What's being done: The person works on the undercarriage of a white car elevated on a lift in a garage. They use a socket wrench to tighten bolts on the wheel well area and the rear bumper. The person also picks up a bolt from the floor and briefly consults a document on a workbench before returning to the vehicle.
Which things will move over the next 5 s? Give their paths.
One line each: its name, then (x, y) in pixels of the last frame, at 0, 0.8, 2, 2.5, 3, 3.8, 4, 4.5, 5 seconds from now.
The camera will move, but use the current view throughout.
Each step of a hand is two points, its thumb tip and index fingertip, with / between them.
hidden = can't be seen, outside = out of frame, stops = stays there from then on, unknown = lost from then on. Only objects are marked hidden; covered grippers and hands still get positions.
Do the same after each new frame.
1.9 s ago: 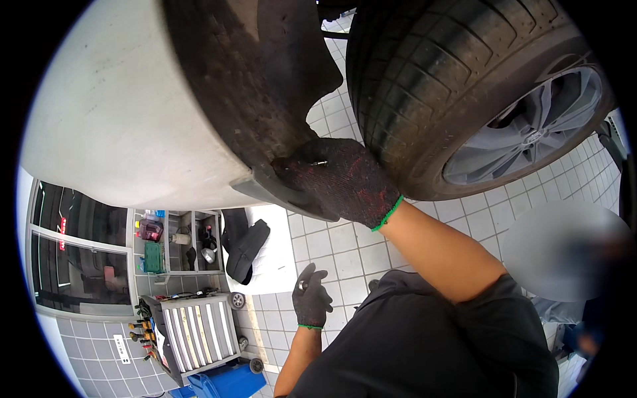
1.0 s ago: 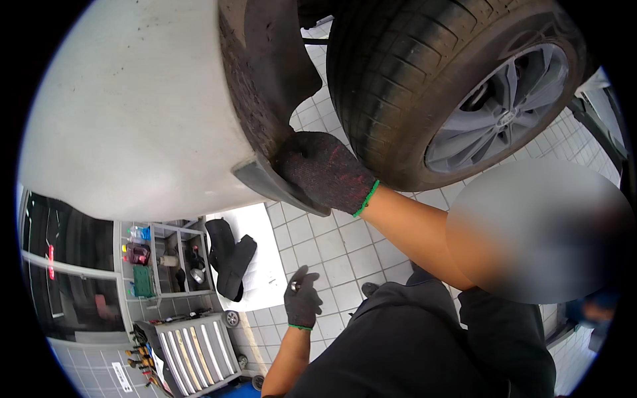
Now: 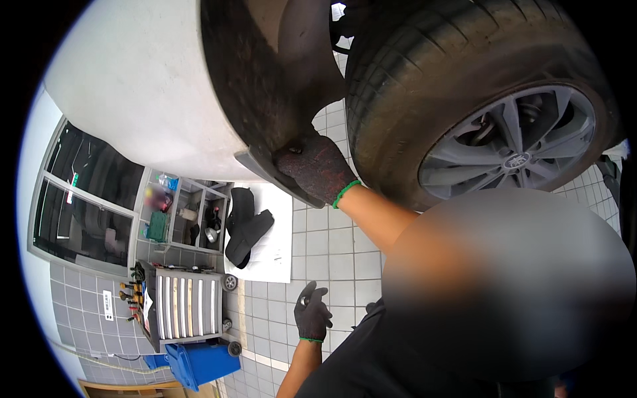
small ratchet wrench with black handle: (305, 300) (296, 320) (207, 353) (178, 335) (159, 324) (150, 323) (143, 321) (140, 319) (137, 327)
silver screwdriver bit socket: (295, 149) hidden hidden hidden hidden (147, 268) (149, 270) (146, 271) hidden
left hand: (320, 292)/(316, 285) (310, 310)/(307, 302) (206, 347)/(207, 345) (176, 328)/(177, 329) (158, 320)/(157, 319) (151, 321)/(151, 321) (144, 320)/(143, 319) (141, 318)/(139, 316) (137, 323)/(137, 322)
right hand: (277, 155)/(286, 145) (345, 245)/(347, 251) (207, 341)/(212, 344) (172, 328)/(177, 326) (159, 303)/(162, 305) (147, 272)/(148, 267) (148, 273)/(149, 269) (146, 275)/(147, 271) (144, 282)/(146, 279)

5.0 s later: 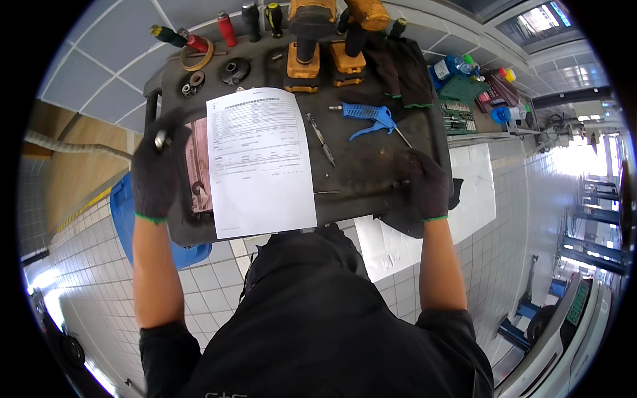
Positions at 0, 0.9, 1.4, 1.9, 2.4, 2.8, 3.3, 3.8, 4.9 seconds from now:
small ratchet wrench with black handle: (160, 140) (437, 304) (450, 372) (459, 389) outside outside outside stops
silver screwdriver bit socket: hidden hidden (450, 375) (456, 393) outside outside hidden hidden outside
left hand: (183, 131)/(181, 115) (438, 310)/(439, 296) (449, 371)/(455, 369) (454, 390)/(457, 394) outside outside outside outside outside
right hand: (409, 160)/(411, 153) (438, 328)/(433, 318) (454, 377)/(457, 370) (458, 396)/(460, 391) outside outside outside outside outside

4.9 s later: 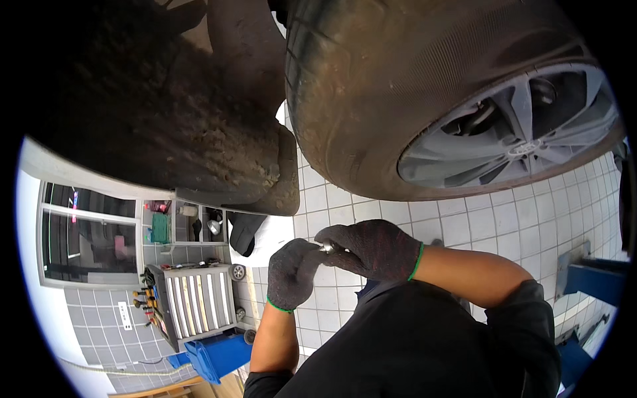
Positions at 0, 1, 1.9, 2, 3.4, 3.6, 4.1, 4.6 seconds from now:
small ratchet wrench with black handle: (327, 248) (211, 156) (225, 238) (210, 248) (222, 162) (210, 140) (181, 78) (235, 167)
silver screwdriver bit socket: (317, 244) (195, 162) hidden hidden (206, 162) (200, 164) (203, 162) (207, 160)
left hand: (318, 256)/(321, 255) (251, 213)/(224, 204) (258, 220)/(229, 204) (256, 222)/(231, 207) (263, 225)/(239, 208) (261, 227)/(238, 211) (264, 239)/(242, 222) (258, 255)/(237, 238)
right hand: (328, 261)/(324, 239) (201, 173)/(218, 165) (191, 171)/(200, 182) (187, 165)/(192, 195) (211, 184)/(225, 156) (220, 171)/(206, 152) (199, 165)/(179, 158) (209, 184)/(203, 149)

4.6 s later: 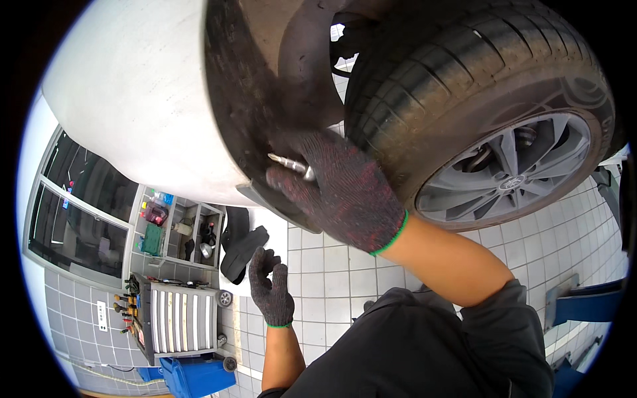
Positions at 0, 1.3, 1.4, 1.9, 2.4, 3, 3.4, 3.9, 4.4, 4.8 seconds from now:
small ratchet wrench with black handle: (309, 173) (331, 305) (322, 313) (297, 331) (312, 323) (310, 320) (318, 315) (313, 325) (301, 328) (296, 325)
silver screwdriver bit socket: (285, 162) hidden hidden (327, 220) (254, 165) (255, 162) (270, 156) hidden hidden hidden
left hand: (280, 267)/(261, 250) (333, 307)/(331, 314) (323, 314)/(322, 322) (297, 334)/(303, 335) (312, 325)/(317, 326) (313, 322)/(317, 324) (319, 319)/(321, 321) (318, 330)/(318, 331) (303, 333)/(305, 335) (297, 331)/(299, 331)
right hand: (282, 182)/(282, 152) (344, 306)/(338, 300) (335, 313)/(330, 307) (318, 233)/(315, 225) (266, 165)/(257, 157) (266, 156)/(261, 161) (283, 152)/(275, 156) (309, 125)/(309, 104) (344, 127)/(329, 98) (340, 112)/(336, 89)

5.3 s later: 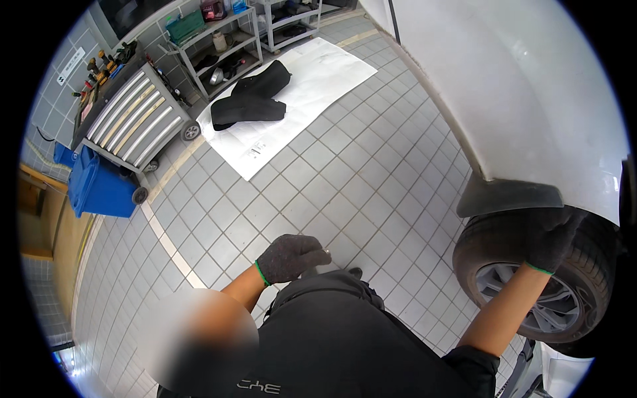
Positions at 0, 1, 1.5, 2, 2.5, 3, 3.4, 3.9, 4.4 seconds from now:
small ratchet wrench with black handle: (326, 252) (328, 257) (324, 261) (327, 261) (326, 263) (321, 268) (323, 269) (337, 273) hidden
left hand: (326, 256)/(322, 263) (328, 262)/(322, 263) (324, 266)/(318, 269) (327, 266)/(322, 268) (324, 268)/(320, 268) (324, 271)/(317, 274) (324, 274)/(318, 274) (339, 278)/(333, 278) (363, 290)/(355, 285)
right hand: (575, 206)/(566, 208) (560, 210)/(569, 196) (557, 210)/(564, 198) (557, 199)/(559, 184) (553, 201)/(562, 181) (549, 202)/(563, 181) (549, 193)/(562, 176) (536, 184)/(543, 169) (528, 185)/(541, 166)

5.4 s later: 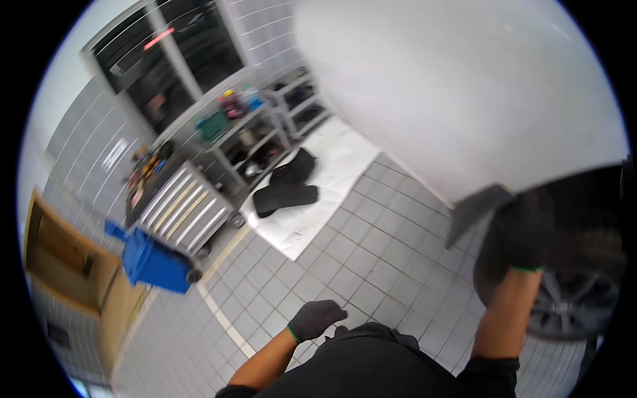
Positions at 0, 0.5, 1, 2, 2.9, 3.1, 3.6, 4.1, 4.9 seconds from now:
small ratchet wrench with black handle: hidden (350, 307) (357, 308) (373, 314) (358, 320) (356, 321) (374, 316) (383, 323) (335, 298)
silver screwdriver bit socket: hidden hidden (496, 175) (490, 170) (489, 225) hidden hidden hidden hidden
left hand: (343, 312)/(339, 317) (351, 308)/(347, 315) (360, 309)/(355, 315) (368, 317)/(371, 320) (359, 321)/(355, 328) (358, 327)/(360, 328) (393, 325)/(389, 308) (392, 327)/(395, 315) (352, 303)/(351, 301)
right hand: (509, 199)/(511, 179) (493, 175)/(494, 160) (490, 178)/(495, 166) (490, 174)/(478, 160) (479, 227)/(472, 236) (444, 285)/(437, 287) (423, 315)/(412, 312) (405, 320)/(398, 325) (454, 207)/(460, 194)

